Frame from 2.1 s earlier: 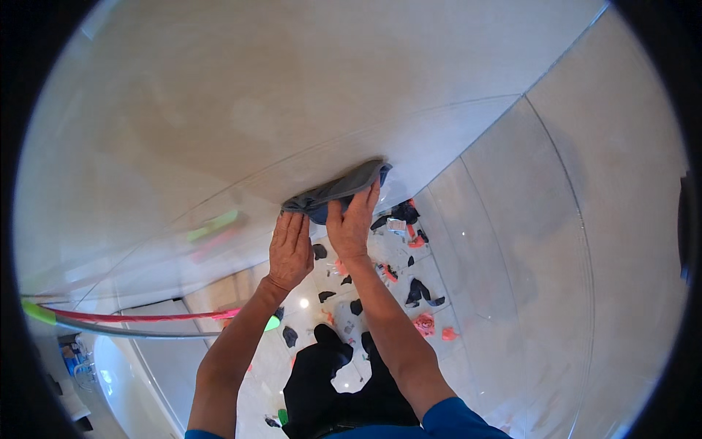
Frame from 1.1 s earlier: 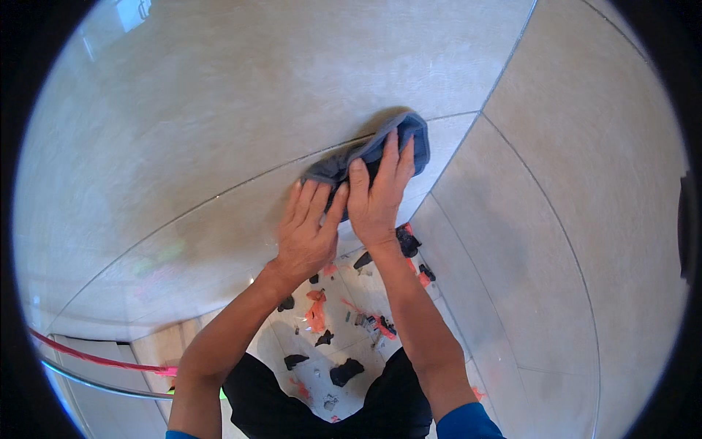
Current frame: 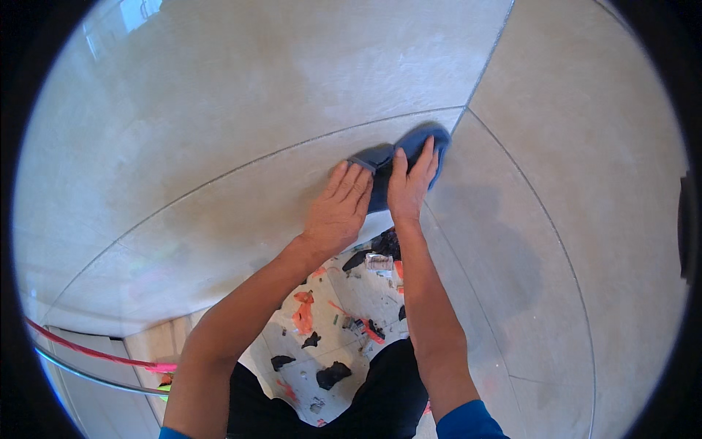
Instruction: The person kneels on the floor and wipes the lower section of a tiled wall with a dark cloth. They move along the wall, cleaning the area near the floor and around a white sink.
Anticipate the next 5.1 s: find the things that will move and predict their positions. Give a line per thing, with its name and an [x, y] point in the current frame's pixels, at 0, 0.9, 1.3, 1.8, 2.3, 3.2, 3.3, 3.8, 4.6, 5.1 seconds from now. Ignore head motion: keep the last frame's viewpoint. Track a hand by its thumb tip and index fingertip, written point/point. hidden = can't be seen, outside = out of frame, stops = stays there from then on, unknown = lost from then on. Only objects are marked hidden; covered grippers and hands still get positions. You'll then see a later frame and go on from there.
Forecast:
dark grey cloth: [391, 162] [368, 219] [383, 212] [359, 231] [331, 231] [307, 186] [312, 196] [303, 173] [303, 222] [259, 206]
left hand: [358, 208]/[369, 180] [350, 251]/[354, 228] [361, 250]/[368, 225] [345, 259]/[346, 240] [321, 259]/[314, 252] [298, 230]/[290, 203] [291, 237]/[288, 211] [280, 215]/[276, 188] [277, 258]/[282, 232] [252, 243]/[234, 215]
right hand: [398, 152]/[432, 139] [365, 220]/[371, 215] [380, 214]/[396, 202] [364, 226]/[363, 221] [338, 227]/[345, 220] [328, 181]/[343, 165] [336, 188]/[346, 174] [335, 158]/[349, 141] [328, 213]/[336, 197] [283, 192]/[293, 171]

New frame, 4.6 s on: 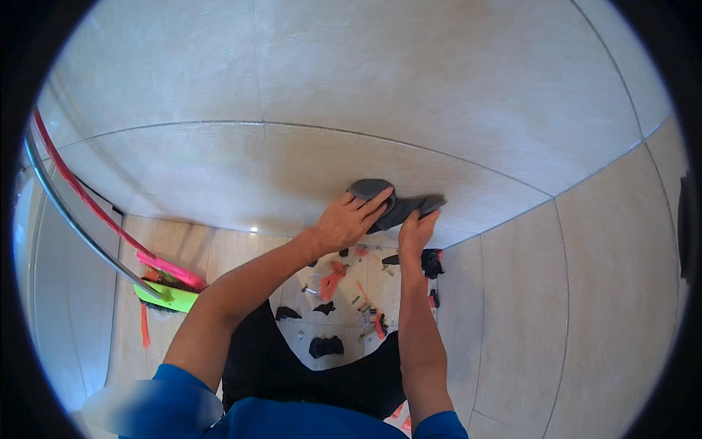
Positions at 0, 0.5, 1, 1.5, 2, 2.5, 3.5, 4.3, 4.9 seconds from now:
dark grey cloth: [398, 207] [396, 177] [370, 164] [331, 181] [290, 190] [294, 199] [323, 228] [321, 236] [340, 241]
left hand: [366, 223]/[385, 205] [369, 202]/[378, 172] [346, 187]/[346, 150] [309, 198]/[306, 168] [281, 201]/[266, 175] [290, 207]/[258, 190] [294, 222]/[297, 222] [299, 227]/[302, 223] [319, 233]/[322, 230]
right hand: [416, 211]/[427, 203] [418, 178]/[432, 169] [404, 165]/[420, 153] [356, 181]/[366, 174] [311, 192]/[325, 182] [305, 207]/[314, 194] [339, 229]/[347, 224] [338, 236]/[341, 235] [355, 236]/[360, 236]

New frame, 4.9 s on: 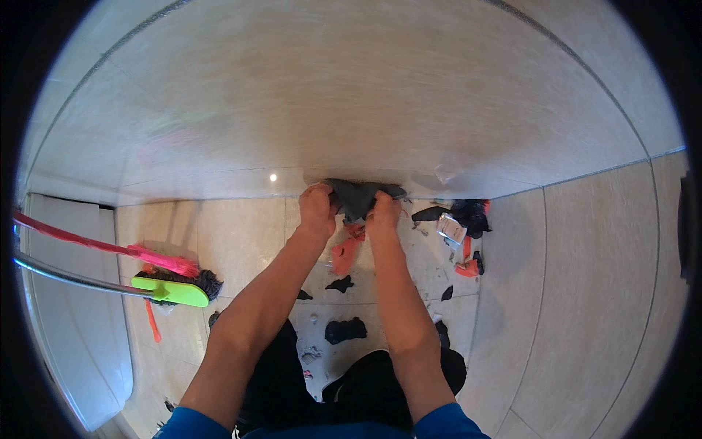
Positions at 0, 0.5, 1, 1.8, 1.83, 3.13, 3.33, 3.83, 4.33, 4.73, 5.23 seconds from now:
dark grey cloth: [356, 195] [386, 192] [410, 182] [265, 178] [258, 175] [166, 126] [140, 122] [137, 123] [125, 135] [108, 148] [77, 154]
left hand: [328, 187]/[331, 183] [356, 182]/[357, 180] [363, 178]/[365, 174] [227, 171]/[232, 171] [218, 170]/[223, 170] [145, 128]/[133, 126] [113, 128]/[110, 125] [153, 145]/[113, 121] [130, 150]/[96, 129] [114, 157]/[82, 141] [81, 160]/[59, 155]
right hand: [377, 187]/[384, 185] [405, 188]/[414, 182] [435, 176]/[449, 169] [265, 180]/[271, 172] [261, 176]/[266, 169] [175, 110]/[189, 92] [150, 99]/[166, 81] [142, 112]/[149, 95] [132, 134]/[137, 118] [116, 145]/[122, 133] [76, 157]/[83, 146]

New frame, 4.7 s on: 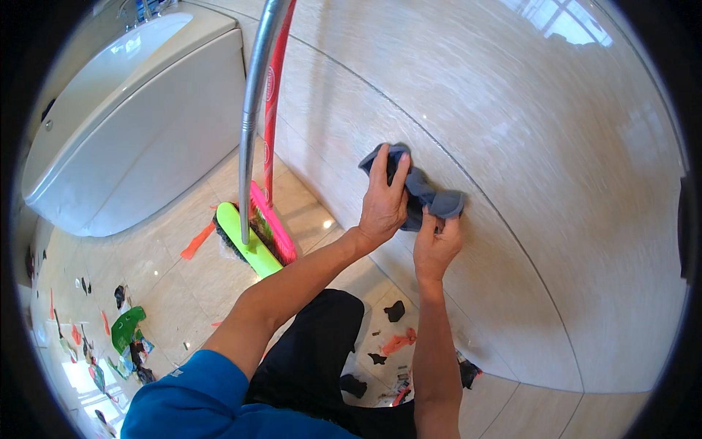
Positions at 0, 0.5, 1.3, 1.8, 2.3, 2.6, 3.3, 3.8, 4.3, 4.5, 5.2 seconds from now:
dark grey cloth: [418, 190] [390, 144] [389, 211] [366, 196] [417, 266] [392, 243] [380, 262] [401, 257] [436, 261] [460, 242] [431, 12]
left hand: [401, 187]/[409, 153] [371, 138]/[364, 104] [376, 203]/[365, 178] [350, 185]/[340, 160] [403, 255]/[387, 236] [376, 233]/[362, 214] [366, 252]/[358, 236] [383, 244]/[376, 230] [419, 248]/[411, 239] [441, 233]/[427, 216] [388, 25]/[349, 7]
right hand: [433, 206]/[437, 202] [402, 158]/[407, 157] [399, 228]/[402, 224] [374, 211]/[377, 207] [420, 279]/[424, 274] [395, 258]/[398, 254] [387, 270]/[391, 268] [406, 269]/[408, 263] [445, 271]/[446, 265] [471, 256]/[472, 247] [465, 7]/[456, 5]

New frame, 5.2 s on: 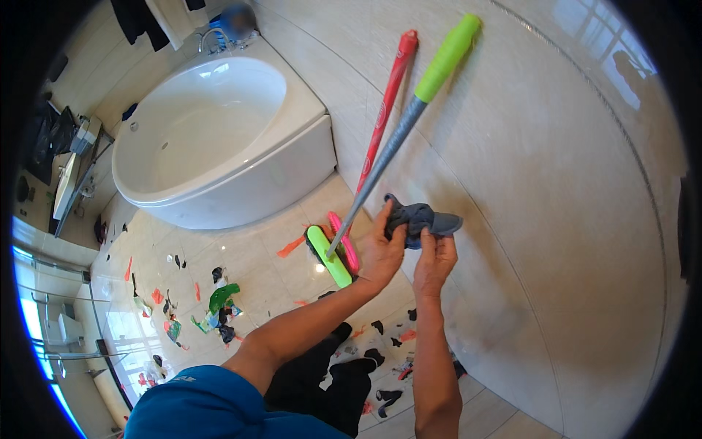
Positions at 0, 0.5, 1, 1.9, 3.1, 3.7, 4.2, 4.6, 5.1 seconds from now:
dark grey cloth: [418, 221] [390, 159] [401, 151] [412, 173] [469, 380] [506, 402] [520, 385] [483, 381] [484, 278]
green mop with silver handle: [386, 156] [386, 156] [423, 135] [438, 163] [482, 374] [512, 391] [535, 361] [482, 408] [482, 408]
pink broom with red handle: [378, 132] [378, 132] [394, 93] [451, 135] [409, 353] [444, 388] [539, 366] [500, 375] [500, 375]
left hand: [401, 225]/[390, 202] [368, 159]/[355, 137] [388, 141]/[391, 122] [401, 160]/[416, 165] [467, 363]/[480, 364] [505, 387]/[508, 384] [519, 366]/[524, 358] [479, 367]/[486, 354] [464, 261]/[465, 246]
right hand: [426, 228]/[428, 218] [401, 168]/[401, 162] [390, 158]/[403, 150] [400, 173]/[419, 171] [450, 388]/[484, 382] [497, 407]/[514, 402] [514, 392]/[523, 389] [483, 389]/[489, 386] [490, 286]/[504, 282]

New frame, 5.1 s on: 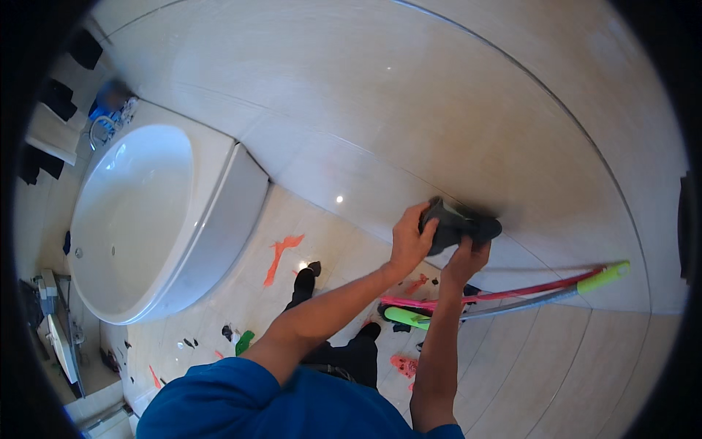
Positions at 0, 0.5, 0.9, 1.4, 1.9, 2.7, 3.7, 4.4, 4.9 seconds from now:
dark grey cloth: [456, 226] [413, 197] [416, 197] [340, 167] [294, 154] [362, 192] [356, 180] [370, 188] [399, 203]
left hand: [432, 222]/[427, 207] [383, 190]/[381, 174] [387, 186]/[383, 174] [314, 158]/[310, 154] [274, 148]/[271, 147] [338, 184]/[333, 177] [334, 188]/[340, 180] [353, 199]/[355, 191] [376, 209]/[385, 207]
right hand: [464, 230]/[475, 221] [423, 204]/[433, 196] [422, 201]/[435, 193] [349, 169]/[365, 162] [299, 162]/[308, 155] [366, 196]/[375, 191] [358, 182]/[362, 178] [373, 195]/[377, 193] [406, 210]/[408, 210]

